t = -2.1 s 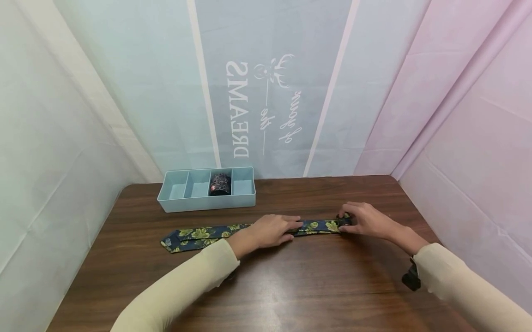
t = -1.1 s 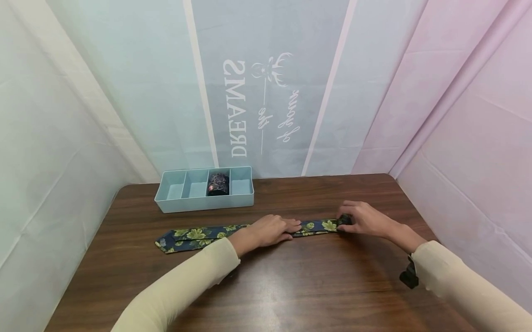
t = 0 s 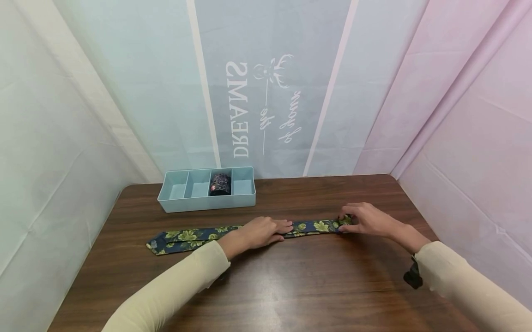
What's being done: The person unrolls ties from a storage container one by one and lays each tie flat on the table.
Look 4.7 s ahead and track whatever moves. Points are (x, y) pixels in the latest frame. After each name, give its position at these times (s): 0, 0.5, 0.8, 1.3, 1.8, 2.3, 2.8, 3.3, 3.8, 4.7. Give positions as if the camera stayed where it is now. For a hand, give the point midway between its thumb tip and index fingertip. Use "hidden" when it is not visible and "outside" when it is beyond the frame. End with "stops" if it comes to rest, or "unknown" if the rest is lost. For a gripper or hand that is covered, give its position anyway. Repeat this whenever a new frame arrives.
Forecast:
navy tie with yellow-green flowers: (238, 228) (234, 229) (233, 228) (233, 229) (231, 229) (281, 231) stops
right hand: (345, 227) (349, 225) (352, 225) (352, 226) (358, 228) (361, 226) (363, 226) (362, 223) (363, 222) (373, 221)

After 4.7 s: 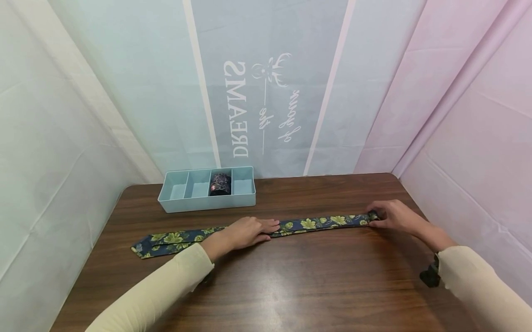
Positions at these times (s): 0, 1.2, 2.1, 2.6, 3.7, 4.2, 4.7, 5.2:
navy tie with yellow-green flowers: (279, 230) (268, 231) (257, 232) stops
left hand: (280, 233) (270, 235) (235, 234) (205, 228) (163, 238) (154, 242) stops

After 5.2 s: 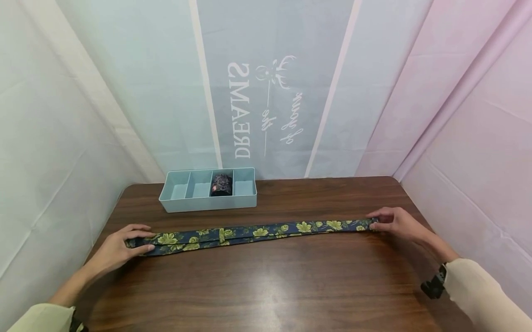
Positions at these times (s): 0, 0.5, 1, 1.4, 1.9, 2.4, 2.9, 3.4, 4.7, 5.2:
navy tie with yellow-green flowers: (258, 233) (259, 234) (259, 233) (259, 232) (258, 228) (258, 217) stops
left hand: (155, 243) (157, 242) (155, 239) (154, 232) (151, 224) (152, 219) (155, 217) (158, 218) (161, 226) (157, 214)
right hand: (375, 224) (376, 224) (377, 221) (378, 216) (380, 208) (378, 199) (375, 197) (371, 198) (365, 205) (363, 199)

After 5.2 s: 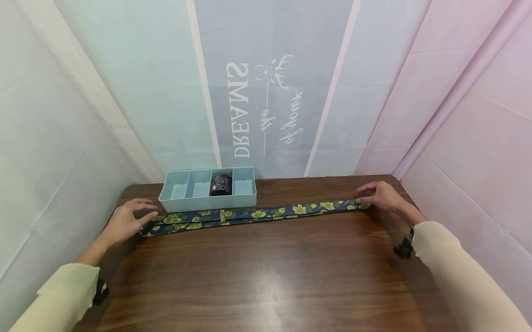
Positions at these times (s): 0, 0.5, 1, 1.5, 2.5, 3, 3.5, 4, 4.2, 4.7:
left hand: (157, 214) (156, 196) (168, 186) (182, 183) (197, 179) stops
right hand: (363, 198) (355, 185) (342, 180) (326, 177) (288, 177) (274, 177) (255, 177) (239, 176) (235, 176) (226, 178)

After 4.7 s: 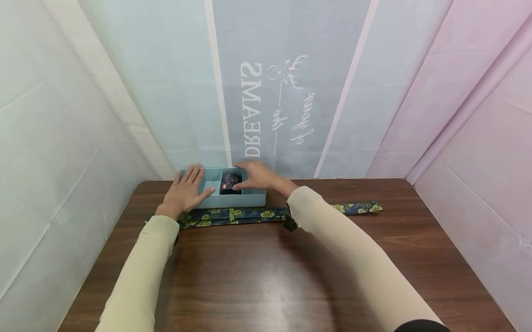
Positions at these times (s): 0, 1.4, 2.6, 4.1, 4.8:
right hand: (236, 177) (227, 183) (227, 179) (230, 168) (233, 175)

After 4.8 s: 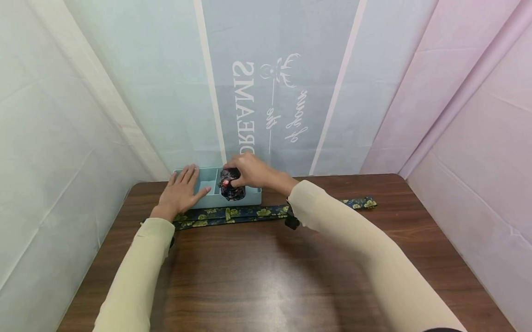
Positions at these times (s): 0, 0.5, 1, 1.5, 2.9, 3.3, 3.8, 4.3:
black patterned tie with red accents: (232, 184) (236, 195) (246, 205) (260, 214) (267, 236) stops
right hand: (228, 175) (232, 188) (243, 198) (257, 206) (265, 228) stops

